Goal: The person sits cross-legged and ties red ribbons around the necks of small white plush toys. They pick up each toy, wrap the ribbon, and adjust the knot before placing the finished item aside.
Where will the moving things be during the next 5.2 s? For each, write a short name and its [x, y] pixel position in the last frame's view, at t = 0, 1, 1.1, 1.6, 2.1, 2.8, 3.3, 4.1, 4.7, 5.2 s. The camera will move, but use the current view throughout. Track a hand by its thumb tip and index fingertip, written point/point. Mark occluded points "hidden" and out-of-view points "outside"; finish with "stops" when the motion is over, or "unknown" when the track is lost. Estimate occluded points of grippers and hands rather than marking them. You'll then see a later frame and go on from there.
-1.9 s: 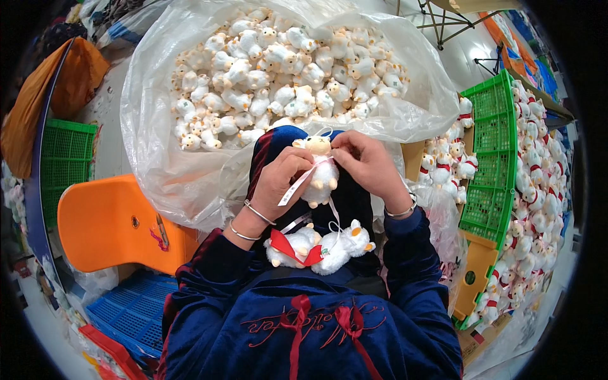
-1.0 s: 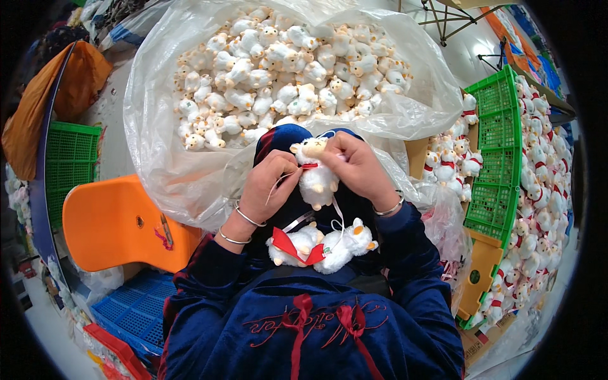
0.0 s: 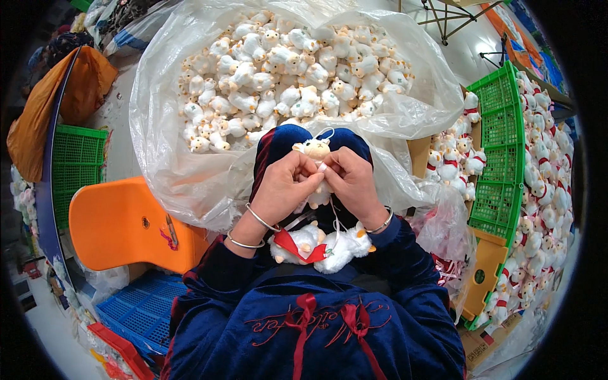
pale pink printed ribbon: [321, 167] [329, 164] [329, 164] [328, 163] [327, 166] [329, 169] stops
left hand: [320, 173]/[316, 172] [324, 169]/[321, 169] [325, 169]/[321, 169] [325, 171]/[321, 167] [328, 171]/[325, 166] [332, 173]/[329, 165] [332, 173]/[329, 165] [331, 171]/[329, 166] [324, 169]/[323, 163] [323, 175]/[321, 172]
right hand: [323, 169]/[325, 164] [332, 162]/[330, 164] [334, 162]/[332, 165] [332, 163]/[333, 165] [334, 167]/[335, 167] [339, 166]/[337, 165] [340, 165]/[341, 167] [341, 166]/[339, 160] [338, 177]/[342, 173] [344, 178]/[343, 173]

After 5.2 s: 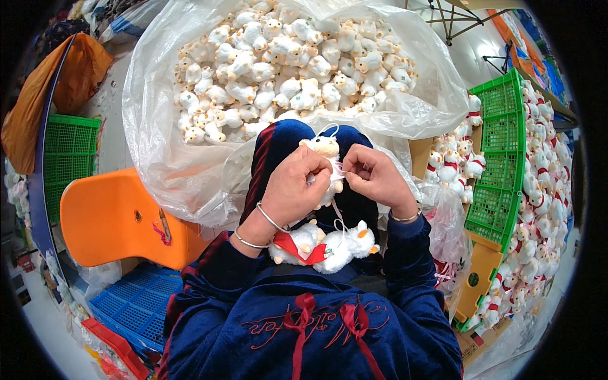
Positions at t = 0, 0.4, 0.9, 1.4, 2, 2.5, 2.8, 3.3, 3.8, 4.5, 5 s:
pale pink printed ribbon: [335, 170] [335, 166] [330, 164] [327, 161] [328, 158] [328, 161] [329, 161] [329, 160] [326, 164] [331, 179] [335, 165]
left hand: [325, 175]/[323, 171] [324, 179]/[320, 175] [319, 190]/[309, 192] [321, 177]/[312, 180] [323, 179]/[318, 177] [328, 173]/[322, 173] [325, 165]/[321, 170] [328, 171]/[320, 170] [330, 166]/[322, 164] [333, 166]/[330, 157] [332, 163]/[329, 157]
right hand: [346, 178]/[346, 173] [350, 170]/[347, 166] [339, 168]/[342, 158] [336, 164]/[338, 160] [335, 158]/[339, 152] [328, 171]/[329, 159] [330, 166]/[330, 160] [333, 161]/[333, 156] [334, 154]/[336, 160] [336, 153]/[339, 161] [346, 163]/[345, 165]

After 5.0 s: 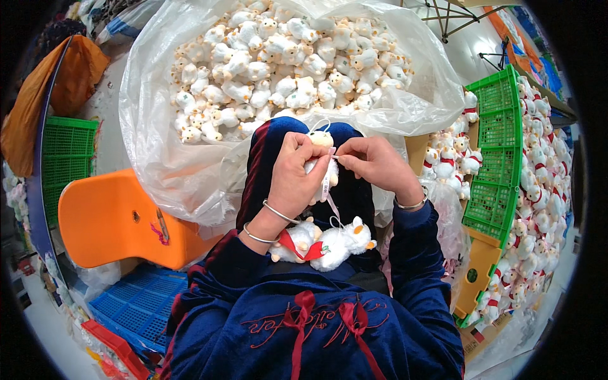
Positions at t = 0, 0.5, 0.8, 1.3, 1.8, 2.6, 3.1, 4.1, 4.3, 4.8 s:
right hand: [342, 159]/[341, 162] [344, 164]/[346, 173] [339, 159]/[339, 162] [331, 157]/[331, 153] [332, 146]/[332, 150] [333, 156]/[334, 153] [334, 161]/[334, 156] stops

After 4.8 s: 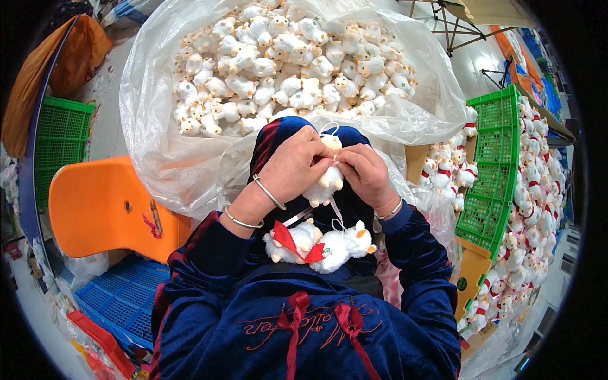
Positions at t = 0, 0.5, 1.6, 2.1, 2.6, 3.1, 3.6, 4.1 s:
pale pink printed ribbon: [335, 161] [336, 162] [333, 163] [331, 165] [331, 164] [330, 167] [324, 172] [333, 168]

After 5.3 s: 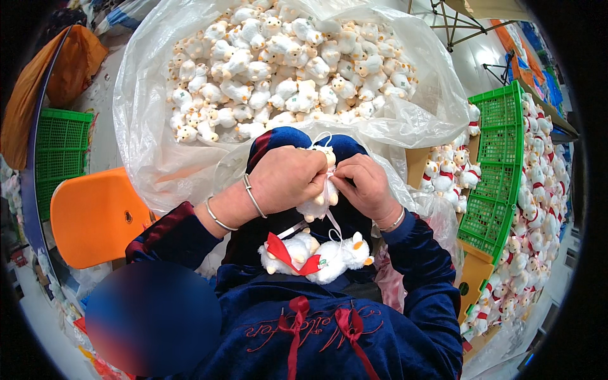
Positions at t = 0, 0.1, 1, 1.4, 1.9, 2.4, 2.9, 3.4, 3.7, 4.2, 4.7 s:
small white plush goat: [319, 182] [319, 183] [317, 182] [310, 185] [297, 198] [304, 196] [307, 188] stops
pale pink printed ribbon: [328, 177] [328, 176] [330, 176] [312, 187] [298, 210] [306, 205] [307, 196] [302, 192] [304, 195] stops
left hand: [322, 178]/[315, 173] [322, 179]/[314, 171] [322, 174]/[300, 180] [308, 202]/[294, 199] [283, 209]/[276, 204] [295, 209]/[289, 215] [302, 205]/[296, 205] [289, 205]/[277, 188] [288, 189]/[289, 190] [301, 194]/[297, 193] [299, 197]/[297, 200]
right hand: [331, 180]/[339, 176] [334, 179]/[342, 175] [349, 164]/[347, 173] [321, 187]/[327, 185] [307, 213]/[318, 206] [313, 210]/[319, 198] [318, 197]/[322, 194] [318, 196]/[319, 187] [315, 199]/[317, 189] [315, 199]/[319, 191] [315, 197]/[317, 194]

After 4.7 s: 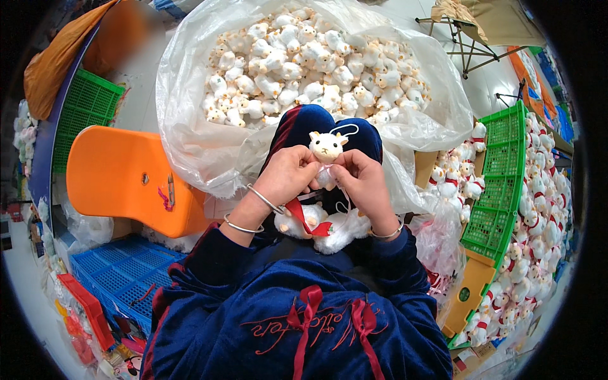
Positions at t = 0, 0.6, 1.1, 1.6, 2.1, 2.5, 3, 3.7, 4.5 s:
small white plush goat: [325, 161] [329, 161] [335, 162] stops
pale pink printed ribbon: [326, 168] [329, 166] [337, 169] [343, 171] stops
left hand: [319, 165]/[316, 169] [320, 158]/[320, 164] [334, 169]/[329, 172] [337, 172]/[329, 174] stops
right hand: [333, 168]/[334, 167] [344, 158]/[339, 162] [346, 165]/[349, 170] [347, 176]/[352, 174] [351, 175]/[352, 175] [343, 176]/[348, 173] [347, 170]/[347, 169] [351, 177]/[354, 175] [346, 177]/[348, 169]

